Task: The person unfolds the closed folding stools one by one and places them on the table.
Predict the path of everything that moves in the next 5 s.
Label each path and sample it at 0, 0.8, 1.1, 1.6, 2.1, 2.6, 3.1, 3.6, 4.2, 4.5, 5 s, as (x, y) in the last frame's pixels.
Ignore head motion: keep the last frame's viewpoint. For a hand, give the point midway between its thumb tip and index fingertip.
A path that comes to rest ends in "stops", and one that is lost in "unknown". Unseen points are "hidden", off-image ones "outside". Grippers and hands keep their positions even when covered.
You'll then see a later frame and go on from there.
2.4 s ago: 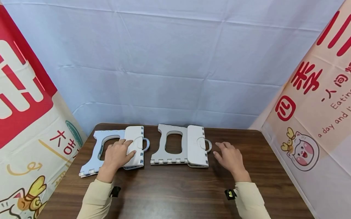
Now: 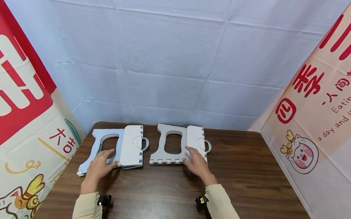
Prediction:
left hand: (119, 155) (111, 159) (108, 160) (104, 162) (97, 165) stops
right hand: (188, 152) (177, 154) (171, 156) (164, 158) (156, 159) (152, 158) (148, 157) (145, 160) stops

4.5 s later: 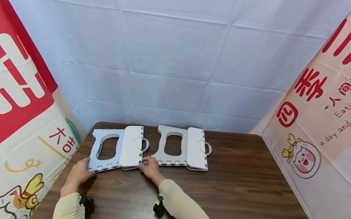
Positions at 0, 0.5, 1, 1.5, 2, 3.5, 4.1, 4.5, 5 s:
blue and white folding stool: (115, 149) (117, 149) (119, 149) (120, 148) (121, 146) (127, 143) (129, 141) (131, 140) (133, 138)
left hand: (95, 165) (96, 166) (98, 167) (100, 166) (103, 165) (112, 164) (116, 163) (120, 163) (122, 162)
right hand: (144, 162) (144, 163) (145, 164) (145, 163) (146, 161) (144, 153) (144, 149) (142, 146) (140, 144)

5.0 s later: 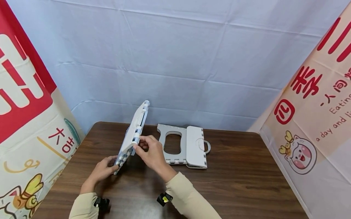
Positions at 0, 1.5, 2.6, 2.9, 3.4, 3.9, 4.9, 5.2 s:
blue and white folding stool: (132, 137) (130, 132) (126, 132) stops
left hand: (122, 161) (129, 159) stops
right hand: (140, 143) (130, 134) (121, 133) (121, 134) (126, 136) (131, 142) (128, 150) (128, 150)

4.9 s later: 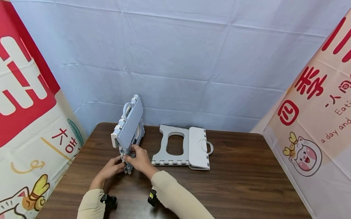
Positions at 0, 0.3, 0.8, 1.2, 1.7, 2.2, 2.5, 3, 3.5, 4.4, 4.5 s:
left hand: (131, 160) (130, 160) (129, 158) (126, 155) (128, 156) (128, 155) (126, 155) (126, 154) (122, 155) (118, 155) (118, 155)
right hand: (131, 151) (131, 151) (132, 152) (131, 152) (132, 152) (133, 153) (134, 154) (135, 154) (137, 155) stops

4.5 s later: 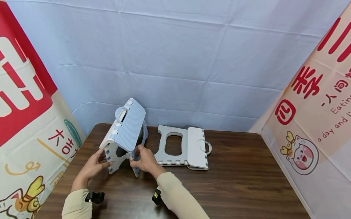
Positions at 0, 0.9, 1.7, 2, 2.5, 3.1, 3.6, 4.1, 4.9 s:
left hand: (116, 156) (113, 157) (113, 157) (113, 156) (113, 156) (112, 157) (106, 151) (104, 146) (114, 139)
right hand: (137, 157) (139, 157) (142, 156) (142, 156) (142, 156) (142, 155) (142, 149) (142, 145) (128, 139)

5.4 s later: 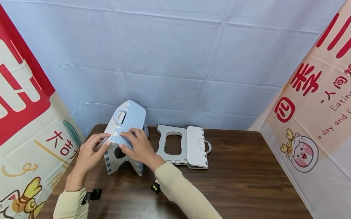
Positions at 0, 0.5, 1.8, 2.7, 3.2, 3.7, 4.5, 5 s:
left hand: (114, 140) (114, 140) (119, 143) (119, 144) (128, 145) (141, 145) (158, 147) (168, 148)
right hand: (125, 140) (125, 140) (128, 142) (135, 141) (145, 140) (158, 141) (170, 140) (179, 140)

